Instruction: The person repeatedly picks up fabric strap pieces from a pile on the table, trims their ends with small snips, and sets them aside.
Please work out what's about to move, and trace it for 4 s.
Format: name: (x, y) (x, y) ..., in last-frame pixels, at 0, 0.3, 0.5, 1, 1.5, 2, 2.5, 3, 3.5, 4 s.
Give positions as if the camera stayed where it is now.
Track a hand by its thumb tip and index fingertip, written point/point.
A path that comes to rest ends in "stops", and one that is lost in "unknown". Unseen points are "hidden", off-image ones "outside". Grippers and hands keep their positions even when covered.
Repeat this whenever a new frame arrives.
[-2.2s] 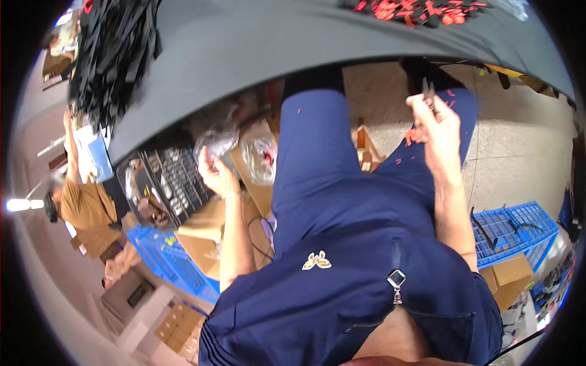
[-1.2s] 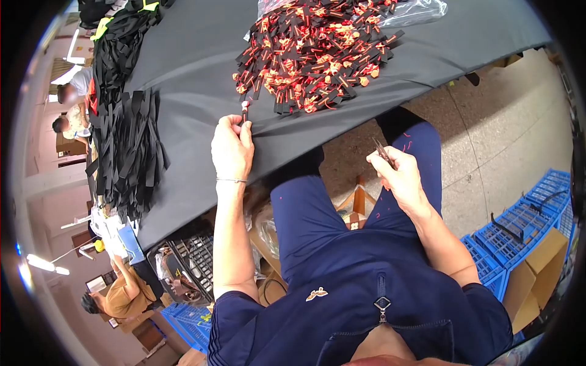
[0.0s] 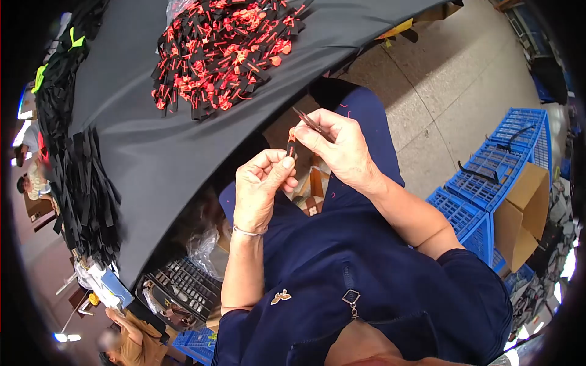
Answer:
small metal thread snips: (313, 125) (313, 128) (314, 135) (316, 150) (317, 134) (320, 132) (320, 153) (322, 153) (316, 159) (322, 161)
black strap with red slider: (291, 146) (306, 160) (300, 151) (301, 141) (310, 155) (305, 148) (308, 146) (312, 148) (305, 164) (306, 160)
left hand: (290, 159)/(291, 159) (300, 167)/(303, 162) (291, 166)/(296, 160) (291, 160)/(295, 154) (303, 165)/(303, 157) (298, 163)/(300, 159) (299, 162)/(301, 157) (300, 161)/(303, 158) (305, 169)/(308, 164) (295, 172)/(298, 165)
right hand: (298, 130)/(296, 131) (300, 141)/(303, 146) (305, 141)/(309, 135) (316, 155)/(325, 147) (308, 144)/(307, 134) (311, 144)/(315, 125) (319, 159)/(330, 149) (320, 156)/(330, 151) (317, 160)/(315, 152) (321, 169)/(329, 156)

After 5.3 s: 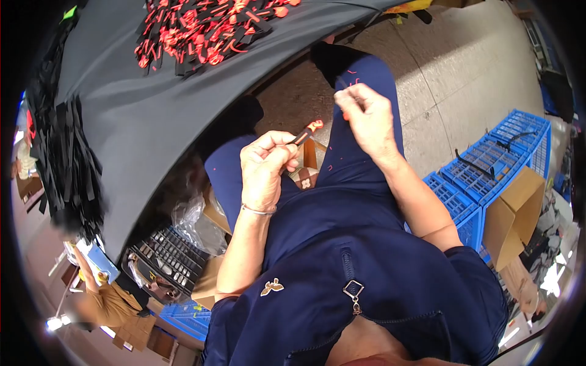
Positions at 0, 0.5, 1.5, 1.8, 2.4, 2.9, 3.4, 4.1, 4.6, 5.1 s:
small metal thread snips: (346, 93) (345, 101) (355, 97) (349, 96) (346, 92) (332, 86) (274, 59) (325, 100) (308, 108) (314, 102)
black strap with red slider: (305, 135) (195, 217) hidden hidden hidden hidden hidden hidden hidden hidden
black strap with red slider: hidden hidden (172, 65) (172, 70) (163, 75) (169, 85) (244, 78) (273, 96) (296, 96) (304, 93)
wad of red thread scraps: (346, 115) (339, 126) (350, 117) hidden hidden hidden (285, 112) hidden hidden hidden
left hand: (290, 146)/(294, 140) (195, 225)/(194, 221) (182, 68)/(169, 59) (178, 76)/(169, 71) (171, 75)/(172, 73) (166, 79)/(175, 68) (239, 68)/(239, 55) (260, 113)/(262, 106) (280, 113)/(282, 107) (284, 104)/(289, 104)
right hand: (338, 95)/(339, 100) (329, 105)/(331, 105) (341, 98)/(345, 100) (338, 99)/(341, 101) (331, 93)/(335, 95) (311, 85)/(316, 79) (252, 65)/(252, 66) (309, 105)/(318, 84) (310, 116)/(325, 105) (317, 107)/(329, 98)

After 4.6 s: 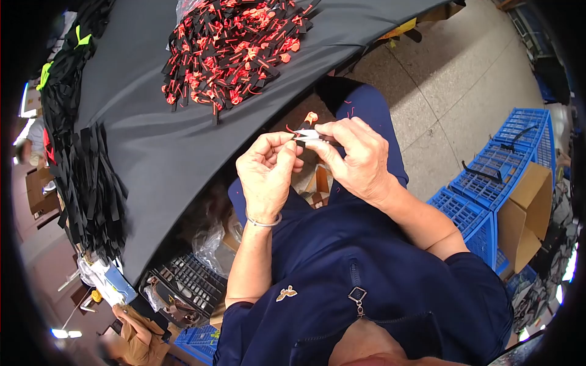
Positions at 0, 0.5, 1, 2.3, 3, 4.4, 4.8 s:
small metal thread snips: (313, 136) (318, 131) (324, 116) (324, 126) (314, 122) (281, 106) (291, 108)
black strap with red slider: (303, 128) (309, 125) (316, 146) (268, 165) hidden hidden hidden
black strap with red slider: (216, 110) (216, 110) (216, 110) (216, 110) (216, 110) (229, 117) (276, 128)
wad of red thread scraps: hidden hidden (329, 156) hidden hidden hidden (304, 144)
left hand: (292, 142)/(293, 137) (295, 135)/(299, 135) (306, 146)/(303, 137) (262, 179)/(265, 177) (197, 223)/(189, 214) (220, 127)/(227, 128) (272, 133)/(275, 130)
right hand: (315, 142)/(326, 133) (320, 135)/(329, 127) (312, 127)/(315, 128) (324, 135)/(326, 127) (312, 130)/(313, 114) (268, 114)/(269, 103) (278, 115)/(278, 108)

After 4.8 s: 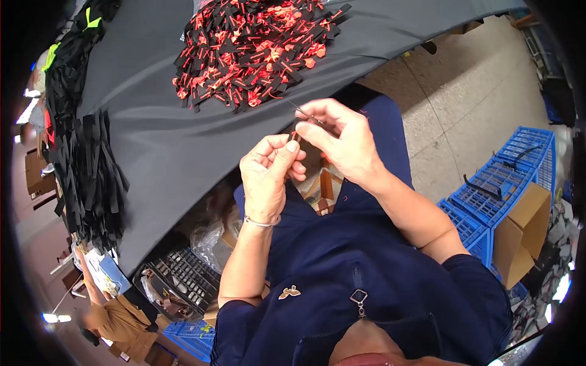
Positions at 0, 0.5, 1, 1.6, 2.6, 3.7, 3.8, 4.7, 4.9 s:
small metal thread snips: (315, 119) (323, 143) (330, 136) (331, 139) (343, 127) (341, 134) (339, 134) (332, 137) (341, 131)
black strap with red slider: (295, 136) (305, 145) (305, 143) (308, 144) (326, 152) (315, 137) (316, 138) (303, 151) (233, 193)
wad of red thread scraps: (325, 157) hidden hidden hidden (344, 164) hidden hidden hidden hidden
left hand: (292, 143)/(295, 139) (304, 150)/(307, 148) (303, 148)/(305, 146) (311, 146)/(311, 143) (329, 157)/(326, 136) (313, 152)/(315, 143) (313, 153)/(316, 143) (300, 166)/(303, 156) (237, 206)/(234, 199)
right hand: (301, 125)/(301, 117) (327, 150)/(335, 137) (330, 144)/(339, 135) (333, 146)/(342, 135) (331, 136)/(329, 134) (340, 143)/(349, 128) (340, 144)/(349, 129) (336, 142)/(341, 136) (342, 138)/(342, 130)

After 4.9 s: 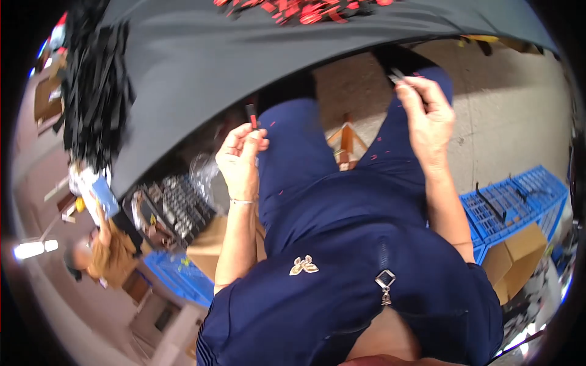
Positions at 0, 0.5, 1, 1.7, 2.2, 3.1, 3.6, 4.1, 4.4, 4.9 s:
small metal thread snips: (400, 80) (387, 74) (405, 78) (375, 44) (386, 47) (405, 56) (403, 65) (395, 79) (392, 80) (383, 79)
black strap with red slider: hidden hidden (279, 10) (295, 11) (362, 33) (382, 63) (380, 74) (381, 64) (380, 66) (357, 76)
wad of red thread scraps: hidden (395, 115) hidden hidden hidden (406, 100) hidden hidden hidden hidden
left hand: (254, 132)/(253, 124) (204, 184)/(189, 176) (288, 11)/outside (284, 27)/(291, 21) (350, 50)/(353, 43) (366, 71)/(372, 57) (366, 82)/(368, 78) (365, 78)/(373, 75) (364, 79)/(372, 77) (342, 89)/(347, 83)
right hand: (399, 88)/(401, 80) (387, 85)/(389, 77) (395, 79)/(399, 73) (368, 51)/(381, 37) (385, 57)/(398, 47) (392, 50)/(392, 52) (392, 65)/(396, 48) (395, 90)/(407, 76) (394, 87)/(405, 79) (389, 85)/(398, 81)

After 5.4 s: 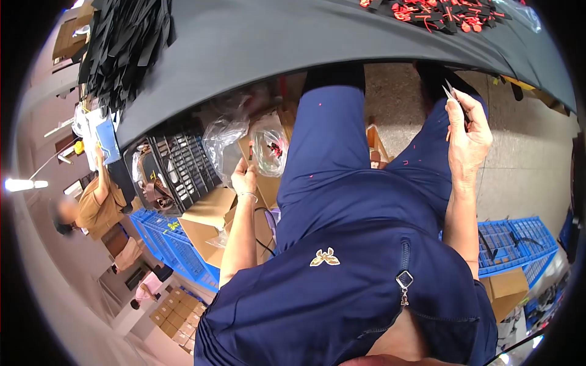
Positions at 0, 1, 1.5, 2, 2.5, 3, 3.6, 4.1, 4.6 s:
small metal thread snips: (453, 97) (467, 98) (463, 68) (469, 82) (473, 82) (462, 77) (465, 83) (465, 84) (471, 87)
black strap with red slider: hidden outside (426, 49) (449, 67) (452, 65) (448, 61) (452, 67) (457, 74) (456, 97)
wad of red thread scraps: hidden hidden hidden (517, 120) (516, 119) hidden hidden hidden (460, 125)
left hand: (250, 164)/(246, 158) outside (415, 56)/(415, 53) (440, 73)/(440, 72) (444, 71)/(442, 68) (441, 69)/(441, 68) (443, 72)/(443, 72) (449, 77)/(447, 77) (444, 93)/(462, 91)
right hand: (448, 101)/(451, 92) (462, 98)/(465, 90) (457, 74)/(477, 64) (467, 87)/(486, 73) (469, 87)/(488, 79) (458, 84)/(469, 73) (463, 91)/(474, 84) (464, 94)/(475, 86) (462, 84)/(458, 76)

